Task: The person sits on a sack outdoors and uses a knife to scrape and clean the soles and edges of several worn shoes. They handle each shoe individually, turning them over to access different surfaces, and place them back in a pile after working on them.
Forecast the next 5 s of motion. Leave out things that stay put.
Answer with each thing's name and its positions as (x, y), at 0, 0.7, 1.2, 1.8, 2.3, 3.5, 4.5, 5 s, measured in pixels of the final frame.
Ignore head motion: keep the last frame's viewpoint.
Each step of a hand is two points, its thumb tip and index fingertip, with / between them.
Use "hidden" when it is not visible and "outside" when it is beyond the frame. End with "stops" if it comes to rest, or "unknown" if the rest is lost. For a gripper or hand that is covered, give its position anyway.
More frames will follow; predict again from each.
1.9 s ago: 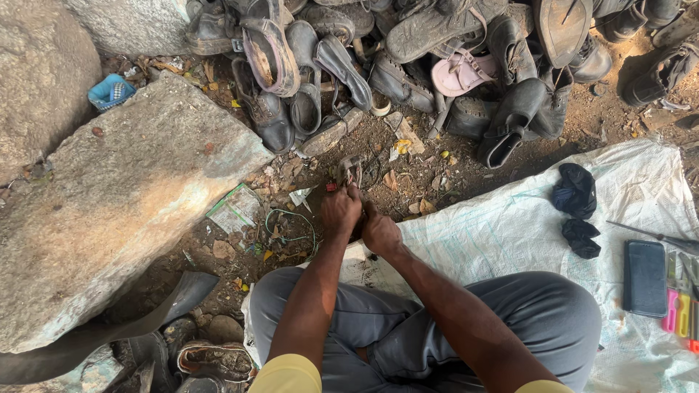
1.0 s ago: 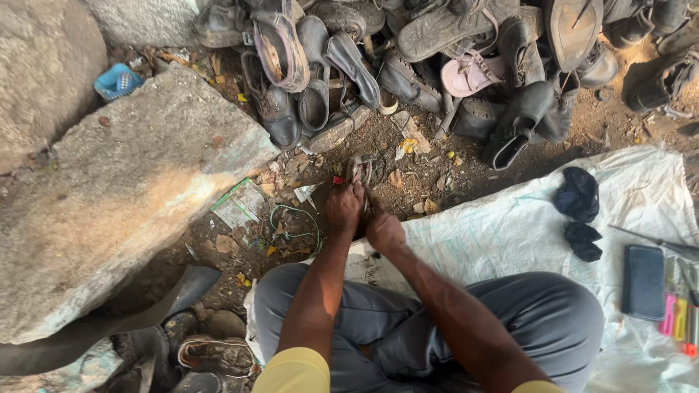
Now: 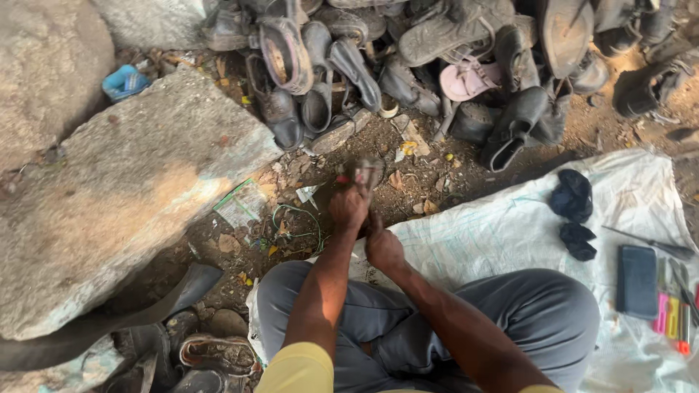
knife: (371, 215) (392, 217) (411, 196) (372, 211) (375, 218) (370, 213) (376, 214) (377, 203)
small brown sandal (sole): (365, 178) (350, 183) (352, 204) (354, 193) (362, 197) (355, 195) (356, 188) (360, 182)
pinkish-brown sandal strap piece: hidden (367, 192) (356, 193) (356, 186) (358, 188) (346, 187) (332, 174) (334, 169)
left hand: (357, 181)/(355, 198) (358, 190)/(353, 189) (358, 193)/(343, 188) (361, 185)/(344, 187) (360, 185)/(346, 182) (346, 185)/(336, 182) (354, 205)/(351, 199) (359, 205)/(359, 195)
right hand: (368, 234)/(377, 214) (394, 229)/(391, 215) (411, 213)/(409, 198) (373, 224)/(378, 208) (374, 232)/(382, 213) (372, 225)/(376, 210) (377, 222)/(379, 205) (379, 210)/(379, 194)

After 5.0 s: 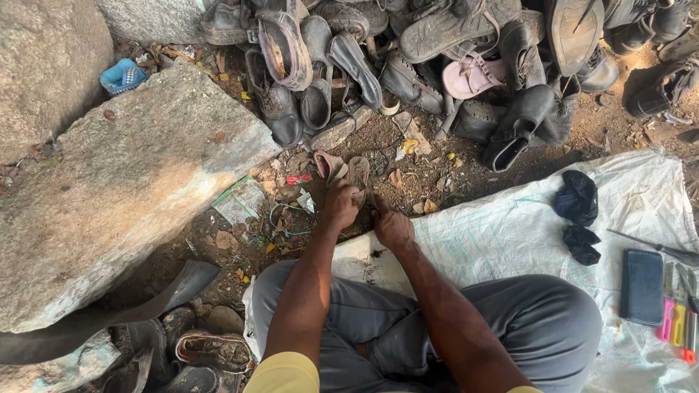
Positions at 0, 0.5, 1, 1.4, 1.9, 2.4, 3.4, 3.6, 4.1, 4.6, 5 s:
knife: (374, 201) (373, 196) (378, 207) (373, 200) (371, 215) (368, 218) (393, 193) (400, 186) (568, 172) (512, 166) (492, 172)
small brown sandal (sole): (357, 179) (357, 178) (356, 179) (357, 177) (360, 181) (360, 181) (358, 182) (358, 180) (362, 174) (340, 179) (250, 254)
left hand: (355, 203)/(356, 193) (355, 196)/(352, 193) (357, 195)/(352, 192) (356, 195)/(354, 192) (358, 196)/(355, 194) (360, 196)/(354, 194) (365, 192)/(366, 193) (369, 192)/(371, 199) (359, 186)/(348, 190) (326, 188)/(323, 190) (219, 279)/(219, 269)
right hand: (375, 208)/(376, 192) (374, 207)/(374, 193) (379, 223)/(387, 205) (373, 210)/(376, 195) (374, 228)/(381, 210) (369, 233)/(376, 210) (379, 214)/(388, 205) (399, 203)/(402, 203) (537, 179)/(539, 174) (485, 189)/(492, 178) (468, 199)/(473, 193)

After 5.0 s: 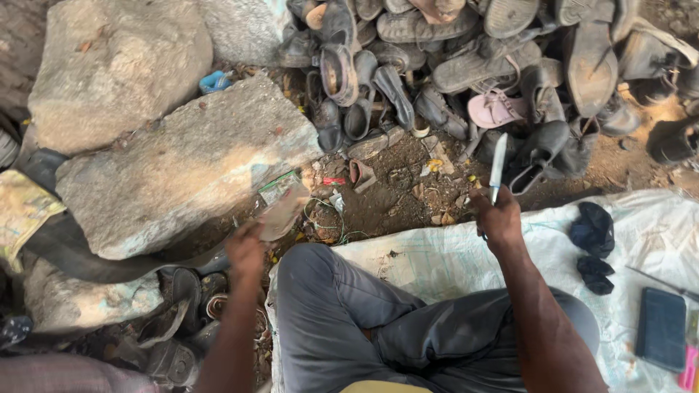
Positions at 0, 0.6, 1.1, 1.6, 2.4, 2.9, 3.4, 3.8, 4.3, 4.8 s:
knife: (497, 171) (495, 147) (498, 145) (524, 141) (484, 155) hidden hidden hidden (460, 172) (444, 153)
small brown sandal (sole): (282, 214) (249, 252) stops
pinkish-brown sandal strap piece: (362, 176) (362, 176) (367, 143) hidden hidden hidden hidden hidden hidden hidden
long black rubber sheet: (115, 270) (115, 270) (115, 270) (115, 270) (121, 260) outside outside outside outside hidden
black strap shoe: (360, 96) (360, 96) (360, 96) (360, 96) (360, 96) (360, 96) (360, 96) (360, 96) (366, 79) (372, 62)
left hand: (254, 226)/(256, 220) (337, 172)/(327, 166) (406, 147)/(391, 141) (373, 126)/(350, 105) (46, 280)/(62, 275) (11, 77)/(14, 80) (35, 185)/outside (58, 177)/(42, 150) (286, 156)/(287, 164) (377, 110)/(370, 109)
right hand: (473, 192)/(480, 190) (473, 176)/(481, 164) (476, 166)/(486, 161) (492, 156)/(507, 141) (464, 173)/(478, 161) (457, 168)/(472, 158) (431, 162)/(443, 152) (414, 158)/(425, 148) (448, 181)/(455, 167) (444, 175)/(451, 159)

